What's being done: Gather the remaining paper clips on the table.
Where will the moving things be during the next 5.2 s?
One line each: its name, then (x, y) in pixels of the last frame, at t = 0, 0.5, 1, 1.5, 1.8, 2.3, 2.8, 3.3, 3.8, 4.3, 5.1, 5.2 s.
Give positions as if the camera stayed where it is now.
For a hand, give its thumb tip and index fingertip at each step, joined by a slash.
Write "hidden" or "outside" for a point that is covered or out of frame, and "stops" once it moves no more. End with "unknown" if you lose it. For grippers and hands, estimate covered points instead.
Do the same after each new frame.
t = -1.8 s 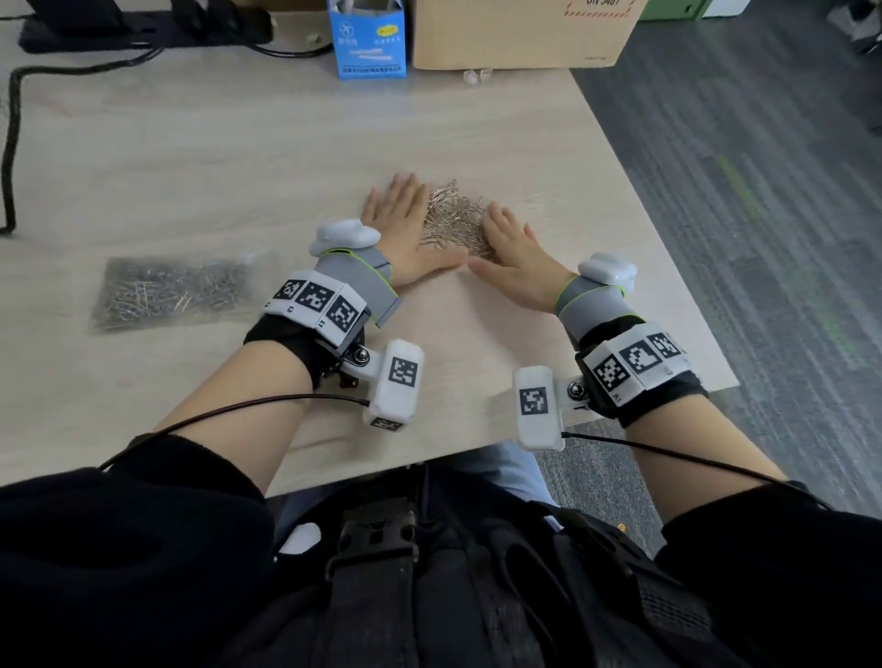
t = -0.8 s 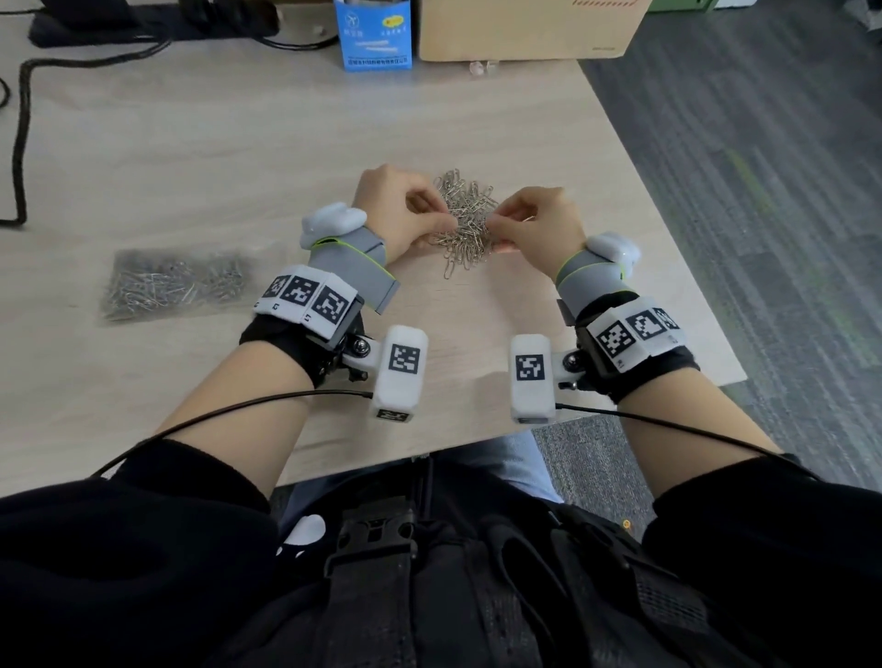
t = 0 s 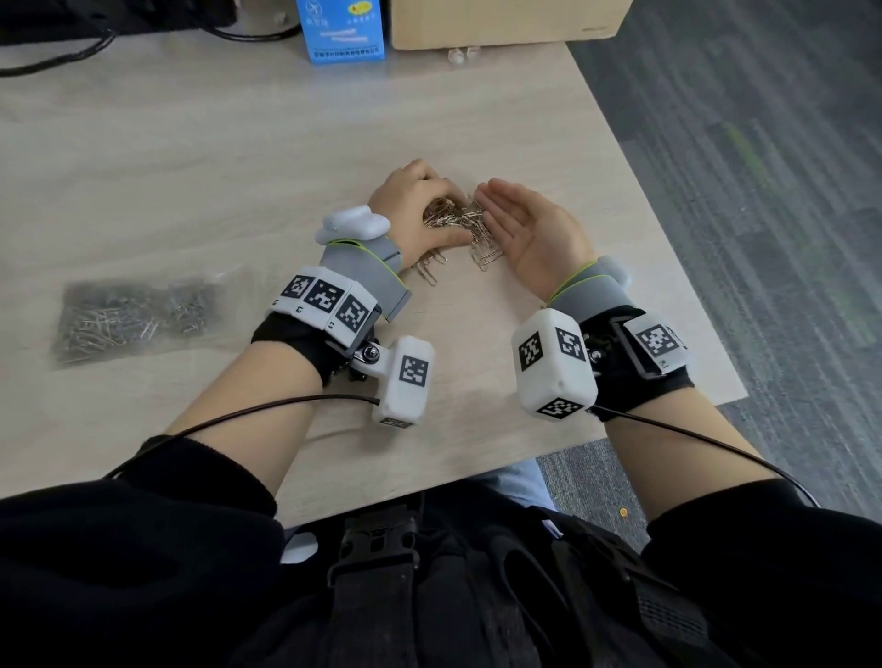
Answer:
large bunch of metal paper clips: (458, 223) (442, 207) (498, 191) (532, 212) (539, 232) (535, 243) (526, 240) (497, 224) (540, 235) (551, 255) (518, 255) (520, 254)
left hand: (479, 236)/(466, 204) (455, 211)/(448, 194) (520, 201)/(518, 188) (479, 154)/(502, 146) (509, 259)/(485, 201) (481, 256)/(476, 240) (450, 224)/(447, 214) (520, 213)/(522, 198) (520, 178)/(532, 175) (509, 260)/(494, 250) (452, 272)/(452, 244) (452, 262)/(453, 246)
right hand: (507, 189)/(491, 182) (515, 185)/(488, 185) (505, 179)/(481, 176) (532, 183)/(511, 182) (533, 198)/(520, 198) (533, 204)/(520, 210) (527, 211)/(499, 204) (489, 202)/(470, 186) (534, 205)/(510, 195) (545, 229)/(527, 219) (510, 227)/(487, 219) (514, 225)/(491, 219)

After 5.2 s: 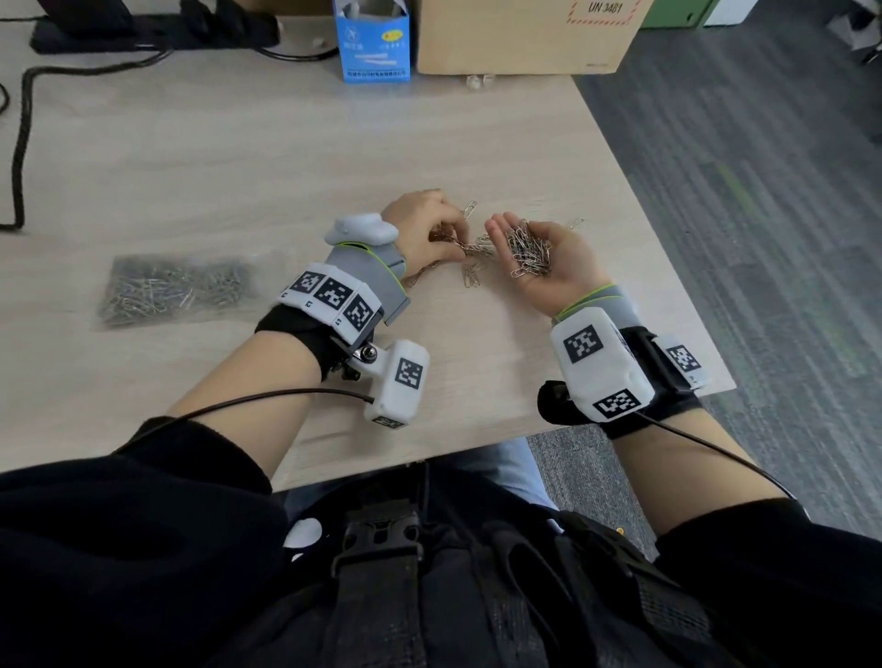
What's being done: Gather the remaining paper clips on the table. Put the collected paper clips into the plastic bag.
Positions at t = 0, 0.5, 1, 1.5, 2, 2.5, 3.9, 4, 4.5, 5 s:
clear plastic bag of paper clips: (179, 288) (179, 288) (179, 288) (179, 288) (179, 288) (179, 288) (241, 271) (244, 270) (250, 273) (248, 276)
large bunch of metal paper clips: (528, 249) (519, 244) (482, 234) (468, 228) (401, 231) (331, 264) (268, 243) (266, 244) (240, 260) (239, 264)
left hand: (465, 256)/(466, 243) (455, 227)/(456, 221) (494, 209)/(497, 204) (461, 205)/(480, 188) (323, 185)/(329, 179) (257, 258)/(264, 231) (238, 222)/(243, 208) (237, 223)/(244, 207) (240, 226)/(245, 216) (238, 229)/(242, 218)
right hand: (523, 224)/(503, 216) (515, 219)/(494, 212) (473, 205)/(462, 192) (452, 200)/(431, 177) (388, 209)/(361, 202) (318, 244)/(288, 242) (260, 191)/(236, 239) (260, 190)/(239, 234) (260, 187)/(244, 231) (278, 204)/(255, 232)

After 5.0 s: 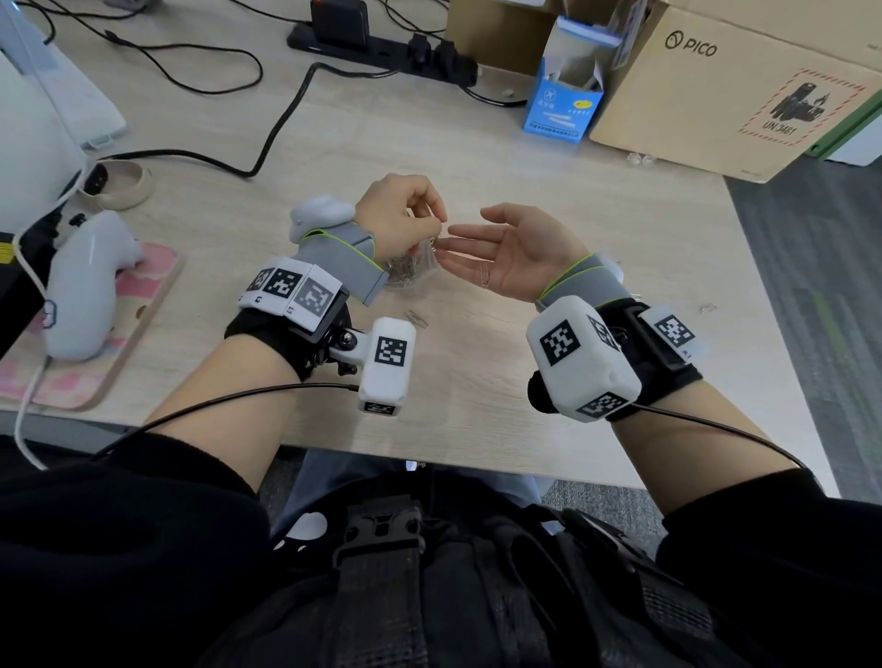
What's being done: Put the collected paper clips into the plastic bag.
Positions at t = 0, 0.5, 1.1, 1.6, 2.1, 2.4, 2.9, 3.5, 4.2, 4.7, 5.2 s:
clear plastic bag of paper clips: (405, 266) (407, 268) (404, 271) (415, 274) (414, 276) (415, 275) (410, 276) (415, 272) (400, 223) (376, 187) (371, 232)
large bunch of metal paper clips: (422, 255) (435, 254) (432, 261) (437, 267) (440, 268) (441, 268) (434, 265) (437, 262) hidden hidden hidden
left hand: (429, 226)/(444, 219) (429, 238)/(440, 233) (419, 249)/(433, 246) (425, 250)/(441, 251) (431, 254)/(446, 253) (432, 253)/(446, 252) (425, 250)/(440, 247) (428, 247)/(440, 243) (415, 162)/(428, 152) (368, 92)/(381, 75) (491, 197)/(506, 189)
right hand: (477, 216)/(449, 233) (466, 256)/(454, 255) (442, 308)/(446, 304) (470, 303)/(507, 317) (480, 305)/(480, 305) (472, 311)/(478, 314) (447, 265)/(450, 272) (462, 295)/(467, 297) (436, 204)/(448, 220) (394, 132)/(399, 149) (511, 235)/(508, 244)

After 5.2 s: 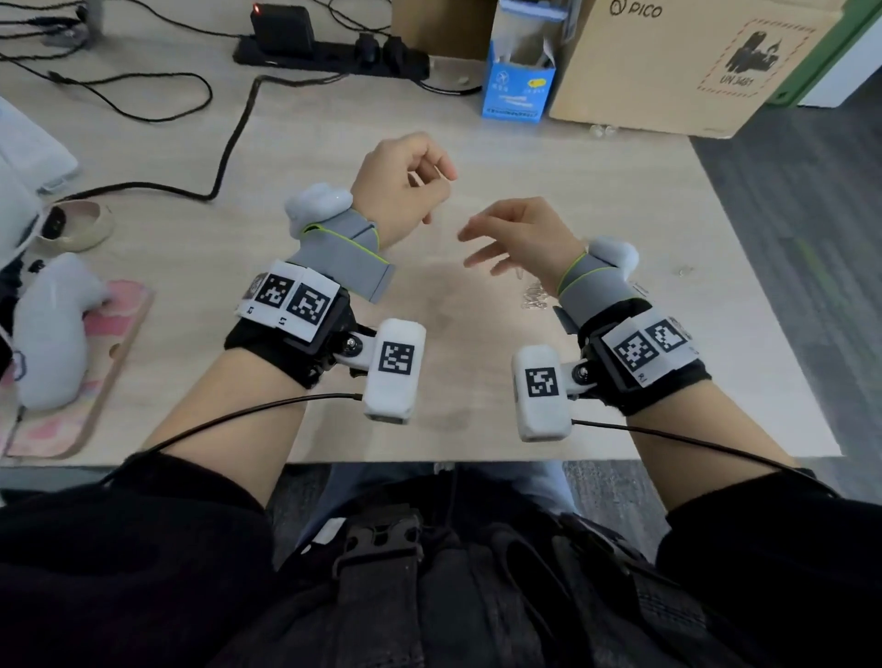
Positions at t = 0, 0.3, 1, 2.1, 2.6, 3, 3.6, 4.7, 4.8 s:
clear plastic bag of paper clips: (338, 239) (341, 262) stops
small bunch of metal paper clips: (540, 292) (540, 292) (587, 276) (590, 268) (588, 270) (592, 258) (658, 270) (662, 286) (664, 287)
left hand: (444, 189)/(456, 179) (534, 233)/(547, 207) (579, 285)/(577, 260) (617, 306)/(595, 253) (588, 270)/(588, 261) (607, 253)/(605, 245) (664, 231)/(669, 232) (585, 297)/(580, 270) (585, 290)/(579, 270)
right hand: (471, 224)/(469, 234) (596, 252)/(601, 234) (615, 276)/(599, 267) (638, 270)/(630, 252) (630, 262)/(622, 248) (643, 249)/(626, 243) (650, 242)/(640, 232) (656, 259)/(640, 251) (658, 260)/(642, 252)

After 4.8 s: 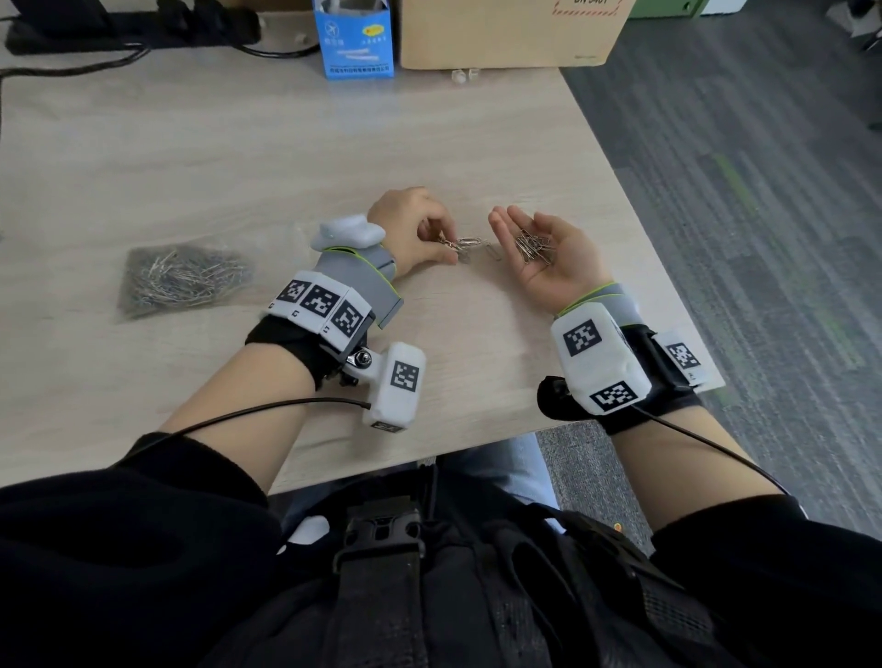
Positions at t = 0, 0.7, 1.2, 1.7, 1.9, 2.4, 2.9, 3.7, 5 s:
small bunch of metal paper clips: (533, 247) (531, 243) (519, 242) (549, 249) (558, 259) (529, 255) (529, 257) (514, 255) (518, 267)
left hand: (461, 262)/(454, 241) (471, 221)/(462, 219) (534, 238)/(535, 224) (509, 234)/(510, 216) (511, 273)/(501, 259) (460, 293)/(452, 243) (443, 253)/(443, 242) (483, 228)/(482, 216) (433, 266)/(424, 260)
right hand: (529, 217)/(508, 212) (524, 215)/(501, 211) (509, 211)/(494, 191) (542, 217)/(522, 211) (551, 227)/(532, 220) (520, 225)/(499, 219) (520, 226)/(498, 222) (502, 224)/(474, 228) (507, 239)/(487, 233)

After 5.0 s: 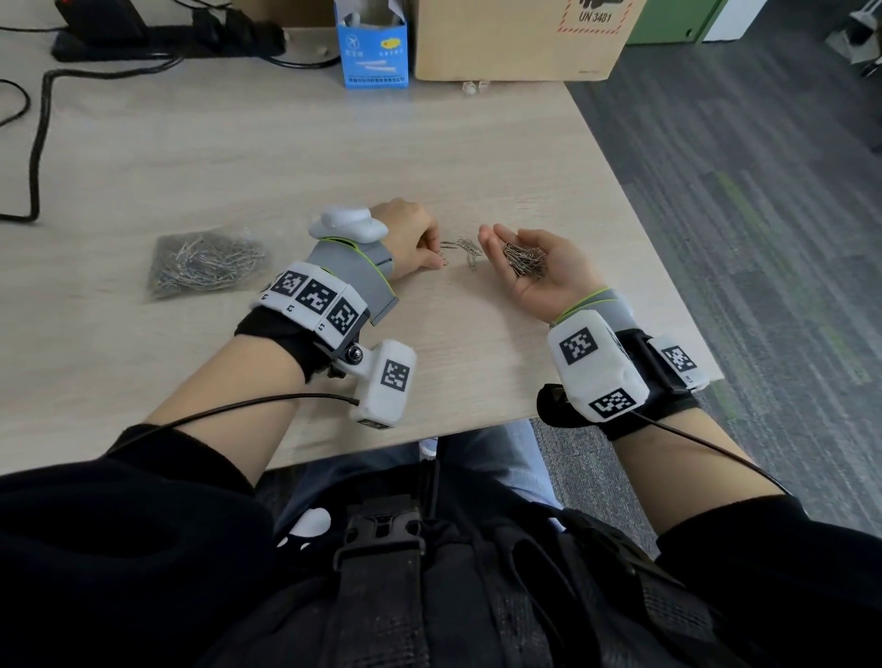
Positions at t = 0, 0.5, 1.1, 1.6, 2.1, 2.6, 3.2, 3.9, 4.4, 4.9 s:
clear plastic bag of paper clips: (211, 262) (211, 262) (211, 262) (211, 262) (211, 262) (211, 262) (211, 262) (297, 258) (272, 241) (252, 240)
small bunch of metal paper clips: (524, 260) (519, 261) (528, 255) (533, 255) (536, 255) (533, 257) (459, 240) (372, 235) (315, 212) hidden
left hand: (442, 259)/(433, 255) (502, 227)/(497, 220) (452, 251)/(450, 243) (477, 260)/(487, 236) (476, 259)/(475, 248) (464, 243)/(464, 236) (460, 227)/(455, 211) (307, 219)/(298, 234) (289, 193)/(280, 213) (256, 172)/(259, 193)
right hand: (513, 234)/(494, 228) (507, 235)/(485, 232) (518, 230)/(500, 222) (525, 231)/(506, 223) (526, 231)/(508, 223) (522, 233)/(503, 225) (437, 210)/(415, 200) (357, 215)/(325, 214) (300, 182)/(268, 200) (263, 124)/(239, 199)

